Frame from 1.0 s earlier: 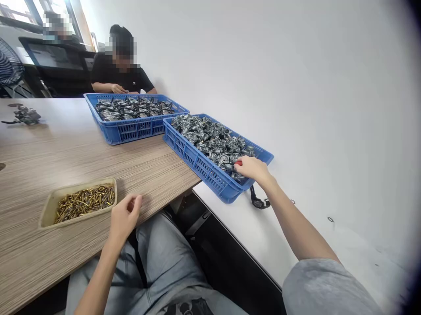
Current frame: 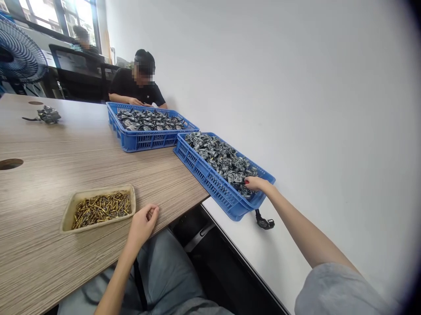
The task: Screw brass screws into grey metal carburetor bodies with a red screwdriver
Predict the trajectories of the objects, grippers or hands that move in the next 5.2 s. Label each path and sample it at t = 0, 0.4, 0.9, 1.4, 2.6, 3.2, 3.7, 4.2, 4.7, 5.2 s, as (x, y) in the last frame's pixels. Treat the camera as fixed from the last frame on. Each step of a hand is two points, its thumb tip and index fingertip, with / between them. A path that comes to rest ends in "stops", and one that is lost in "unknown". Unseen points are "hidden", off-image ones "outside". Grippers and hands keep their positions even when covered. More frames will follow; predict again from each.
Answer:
red-handled screwdriver: (247, 182) hidden hidden hidden hidden (175, 199) (183, 207) (184, 187) (181, 191) (181, 190)
left hand: (159, 208)/(159, 212) (159, 208)/(159, 213) (159, 209)/(159, 213) (159, 209)/(159, 214) (162, 217)/(160, 223) (161, 216)/(159, 221) (161, 217)/(160, 221) (162, 217)/(162, 220) (163, 216)/(162, 218) (162, 212)/(162, 208)
right hand: (244, 186)/(246, 183) (244, 188)/(247, 185) (239, 187)/(241, 184) (238, 178)/(240, 179) unknown

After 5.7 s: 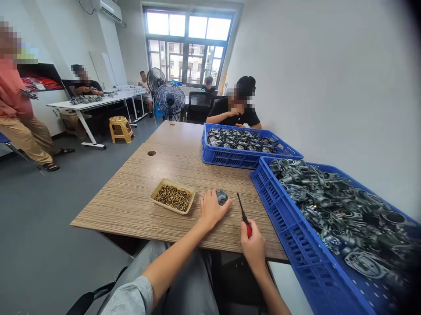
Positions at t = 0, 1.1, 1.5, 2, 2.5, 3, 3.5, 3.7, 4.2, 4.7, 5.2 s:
grey metal carburetor body: (222, 197) (220, 208) (216, 207) stops
left hand: (229, 200)/(217, 190) (218, 221)/(224, 203) (213, 226)/(219, 210) (176, 194)/(182, 195) (178, 200)/(179, 199) (178, 199)/(180, 199) (170, 193)/(175, 196) (174, 196)/(180, 198) (165, 189)/(171, 190) (164, 195)/(168, 197) (162, 195)/(167, 195)

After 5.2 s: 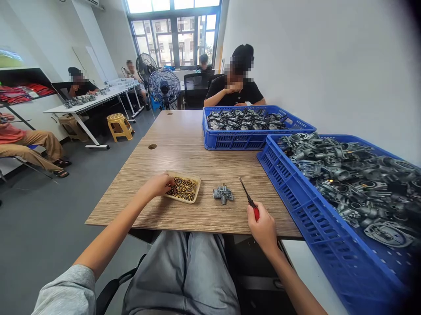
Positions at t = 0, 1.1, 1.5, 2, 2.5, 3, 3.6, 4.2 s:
left hand: (168, 187)/(172, 186) (167, 185)/(169, 185) (164, 184)/(166, 185) (164, 186)/(165, 188) (166, 187)/(165, 188) (165, 190)/(164, 192) (177, 178)/(175, 179) (163, 188)/(165, 188)

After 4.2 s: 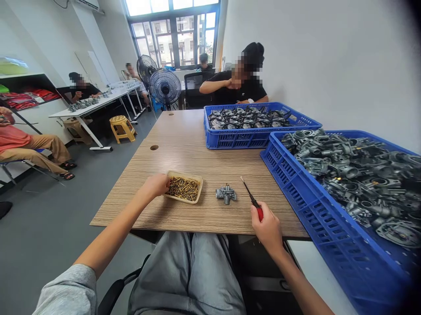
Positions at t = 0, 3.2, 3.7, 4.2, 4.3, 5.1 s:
red-handled screwdriver: (255, 202) (173, 169) (176, 165) (202, 161) (213, 165) (250, 203)
right hand: (252, 206)/(252, 205) (171, 171)/(170, 174) (174, 166)/(173, 169) (200, 159)/(200, 163) (212, 160)/(212, 165) (254, 197)/(249, 201)

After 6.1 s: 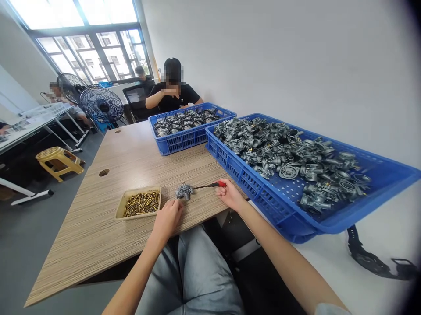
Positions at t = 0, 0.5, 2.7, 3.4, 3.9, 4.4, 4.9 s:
left hand: (181, 208)/(181, 209) (185, 195)/(187, 194) unknown

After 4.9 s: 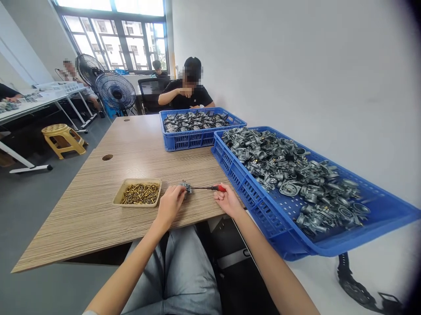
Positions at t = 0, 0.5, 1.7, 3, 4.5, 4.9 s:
red-handled screwdriver: (214, 188) (214, 188) (210, 188) (200, 197) (203, 190) (202, 191)
left hand: (185, 193)/(187, 192) (183, 194)/(185, 193) (185, 194)/(186, 193) (185, 195)/(184, 185) (182, 193)/(182, 181) (182, 193)/(182, 182)
right hand: (220, 183)/(218, 186) (220, 182)/(217, 185) (212, 185)/(214, 187) (199, 198)/(202, 199) (209, 192)/(212, 192) (208, 192)/(211, 192)

